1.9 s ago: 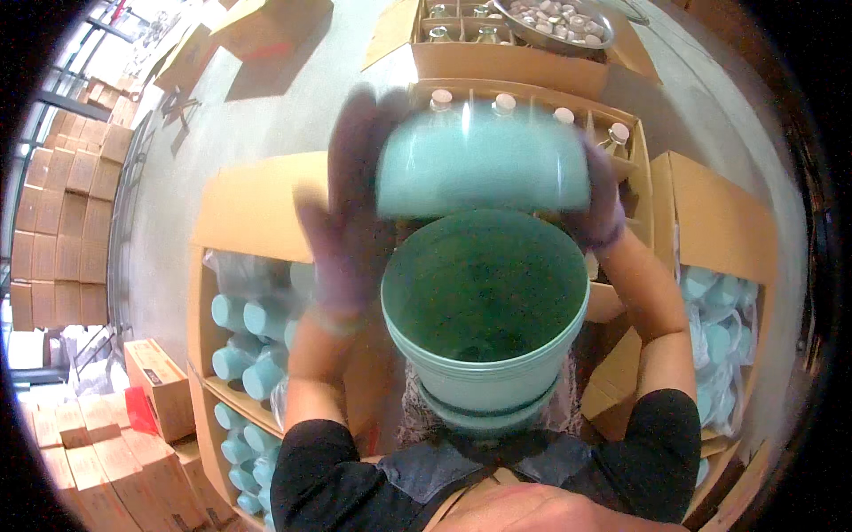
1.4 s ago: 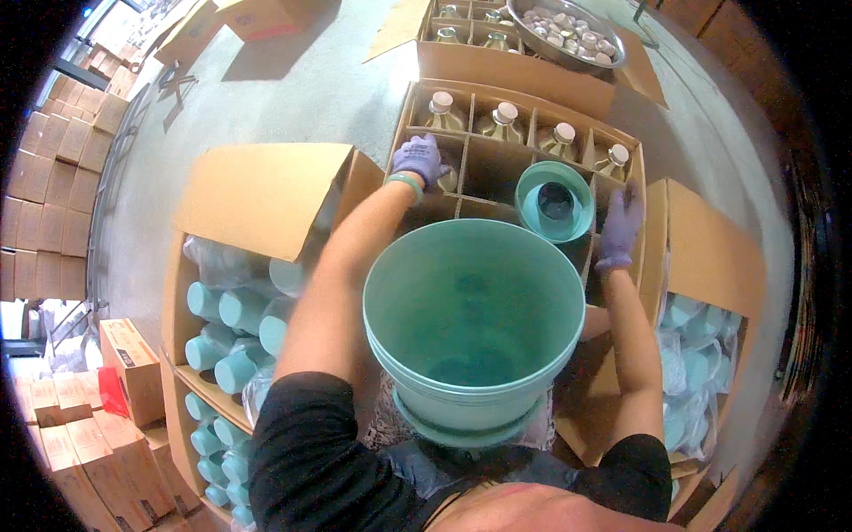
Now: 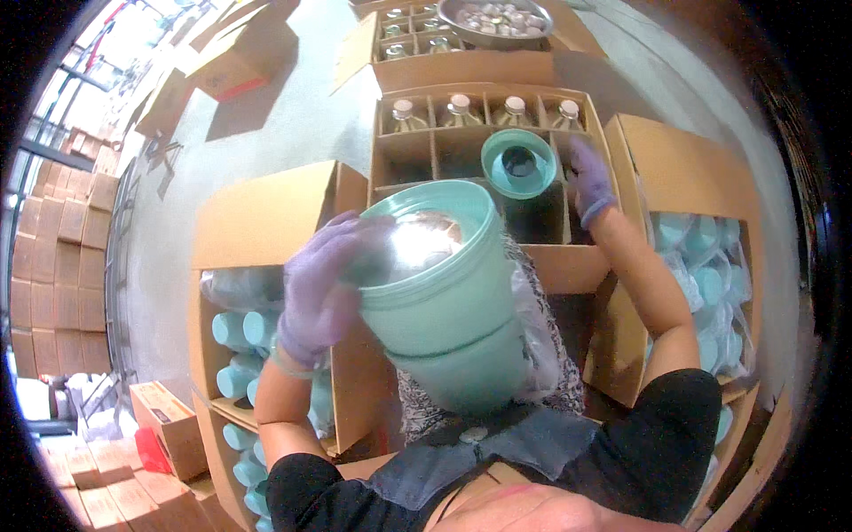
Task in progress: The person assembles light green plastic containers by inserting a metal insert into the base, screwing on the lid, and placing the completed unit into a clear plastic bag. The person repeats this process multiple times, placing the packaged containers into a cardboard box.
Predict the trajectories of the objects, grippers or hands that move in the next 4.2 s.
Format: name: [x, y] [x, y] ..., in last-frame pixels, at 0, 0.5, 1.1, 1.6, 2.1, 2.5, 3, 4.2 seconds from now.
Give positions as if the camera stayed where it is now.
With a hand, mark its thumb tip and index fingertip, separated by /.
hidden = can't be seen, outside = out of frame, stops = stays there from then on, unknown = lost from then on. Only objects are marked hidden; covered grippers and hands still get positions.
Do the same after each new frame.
light green plastic container body: [450, 309] [456, 300] [451, 313] [446, 319] [430, 332] [441, 332] [431, 338] [455, 329]
light green round screw-on lid: [518, 162] [488, 116] [418, 193] [425, 197] [410, 207] [430, 205] [433, 185] [413, 231]
shiny silver flask insert: [423, 243] [443, 242] hidden hidden hidden hidden hidden hidden
left hand: [365, 285]/[377, 237] [319, 131]/[346, 104] [308, 168]/[376, 121] [369, 181]/[377, 137] [289, 220]/[350, 178] [327, 198]/[380, 173] [315, 161]/[371, 139] [318, 194]/[366, 156]
right hand: [563, 141]/[558, 140] [515, 144]/[512, 91] [461, 255]/[387, 211] [467, 208]/[413, 202] [506, 206]/[422, 156] [467, 193]/[429, 199] [468, 152]/[407, 143] [530, 199]/[437, 201]

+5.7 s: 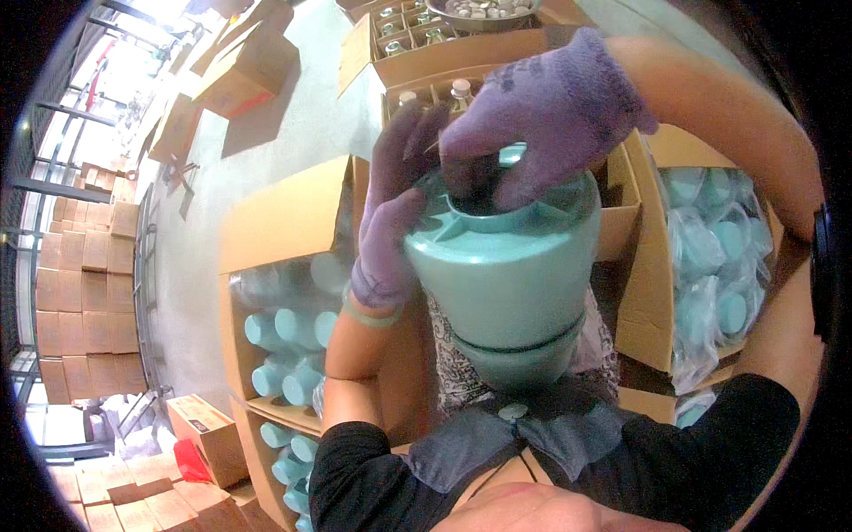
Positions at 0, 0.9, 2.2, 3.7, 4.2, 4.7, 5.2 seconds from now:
light green plastic container body: [513, 323] [472, 307] [476, 331] [491, 261] [386, 365] [228, 349] [223, 278]
light green round screw-on lid: [503, 226] [394, 201] [433, 250] [473, 153] hidden hidden hidden
clear plastic bag: hidden [553, 283] [394, 126] [471, 204] [318, 342] [230, 356] [221, 280]
left hand: [410, 198]/[420, 110] [348, 266]/[343, 156] [362, 96]/[360, 83] [485, 384]/[471, 361] [365, 427]/[337, 362] [183, 392]/[175, 365] [168, 322]/[167, 288]
right hand: [509, 206]/[477, 193] [565, 319]/[551, 255] [468, 75]/[453, 65] [571, 345]/[564, 337] [378, 350]/[361, 336] [191, 288]/[196, 306] [195, 219]/[202, 230]

